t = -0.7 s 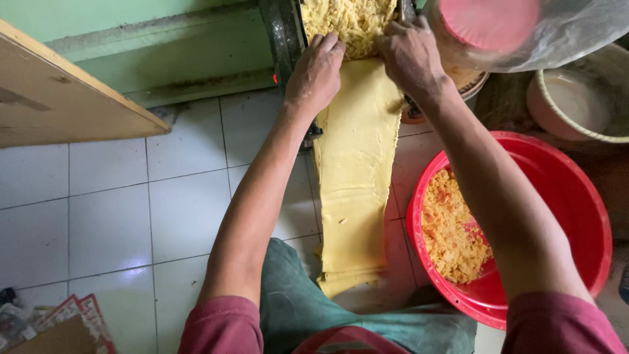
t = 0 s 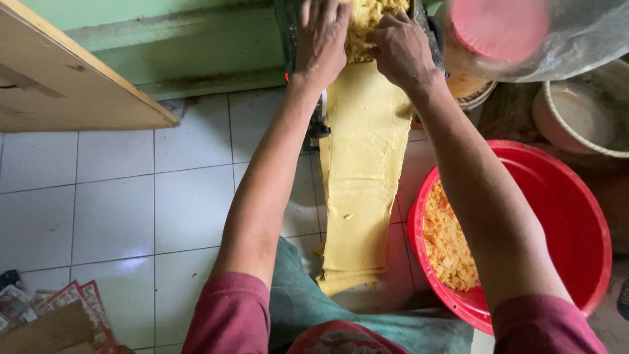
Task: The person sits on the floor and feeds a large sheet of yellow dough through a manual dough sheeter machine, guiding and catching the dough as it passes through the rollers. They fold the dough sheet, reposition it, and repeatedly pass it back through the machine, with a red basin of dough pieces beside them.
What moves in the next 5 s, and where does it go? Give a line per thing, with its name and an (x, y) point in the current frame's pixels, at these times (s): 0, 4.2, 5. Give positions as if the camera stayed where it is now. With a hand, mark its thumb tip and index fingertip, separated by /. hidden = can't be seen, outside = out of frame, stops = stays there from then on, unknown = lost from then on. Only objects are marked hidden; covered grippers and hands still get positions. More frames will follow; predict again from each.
left hand: (335, 31)/outside (345, 53)/(350, 13) (353, 60)/(357, 39)

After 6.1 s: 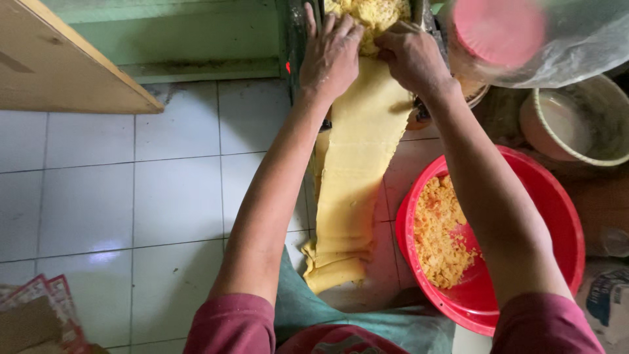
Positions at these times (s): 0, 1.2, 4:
heap of crumbly yellow dough: (371, 18) (363, 20) (381, 37)
right hand: (382, 52)/(378, 44) (389, 26)/(391, 17) (381, 8)/(385, 9)

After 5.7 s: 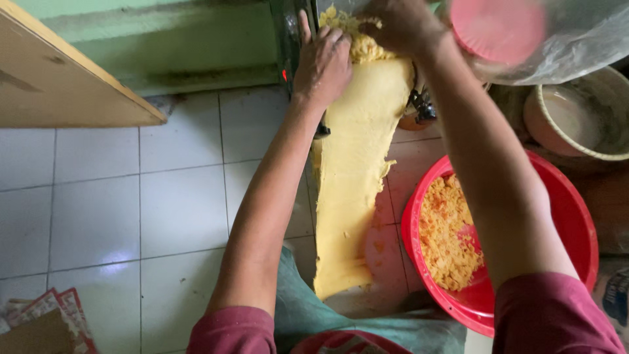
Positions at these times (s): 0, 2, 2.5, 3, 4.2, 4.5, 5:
long yellow dough sheet: (354, 167) hidden (342, 135) (350, 131) stops
heap of crumbly yellow dough: (360, 41) hidden hidden (351, 60) hidden hidden hidden

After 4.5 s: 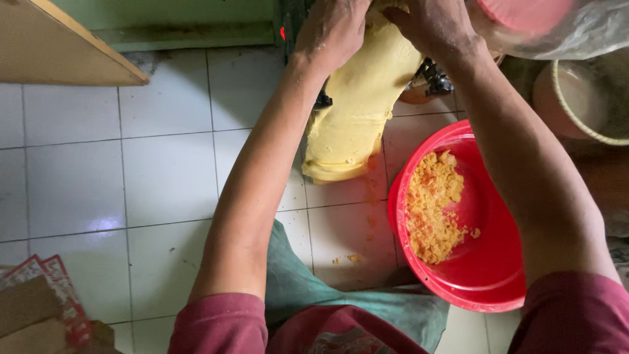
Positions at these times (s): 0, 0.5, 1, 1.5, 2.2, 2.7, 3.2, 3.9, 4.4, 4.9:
long yellow dough sheet: (358, 103) (368, 96) (375, 91) (387, 100) (402, 95) (402, 89) (411, 93) (414, 97) (408, 89) (404, 84)
heap of crumbly yellow dough: hidden hidden hidden (389, 16) (384, 21) (391, 14) outside outside outside outside

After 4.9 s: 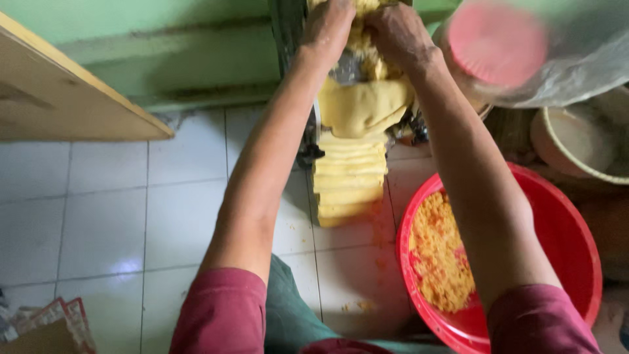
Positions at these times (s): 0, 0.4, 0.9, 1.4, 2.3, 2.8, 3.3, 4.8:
long yellow dough sheet: (354, 143) (354, 143) (354, 143) (354, 143) (354, 143) (349, 165) (349, 171) (345, 265)
heap of crumbly yellow dough: (360, 25) (361, 36) (361, 44) (365, 68) hidden hidden hidden hidden
left hand: (343, 9)/(348, 9) (353, 69)/(358, 70) (338, 65)/(342, 60) (330, 63)/(333, 58) (311, 216)/(302, 202) (311, 178)/(317, 175) (319, 177)/(324, 179) (324, 250)/(319, 238)
right hand: (364, 28)/(362, 25) (393, 54)/(391, 53) (386, 71)/(382, 71) (399, 82)/(388, 71) (411, 299)/(434, 275) (395, 170)/(389, 173) (382, 160)/(374, 163) (364, 259)/(368, 247)

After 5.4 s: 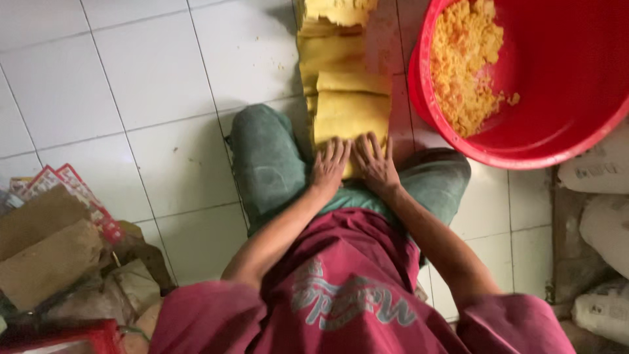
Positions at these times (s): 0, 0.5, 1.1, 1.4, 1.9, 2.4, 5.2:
long yellow dough sheet: (346, 103) (347, 95) (349, 94) (348, 95) (343, 94) (347, 89) hidden
left hand: (340, 170)/(347, 142) (344, 153)/(347, 126) (336, 166)/(343, 155) (339, 171)/(339, 153) (332, 135)/(328, 126) (340, 81)/(336, 63) unknown
right hand: (356, 173)/(353, 144) (361, 154)/(354, 134) (361, 172)/(358, 162) (363, 171)/(359, 160) (360, 115)/(362, 96) (359, 69)/(358, 65) unknown

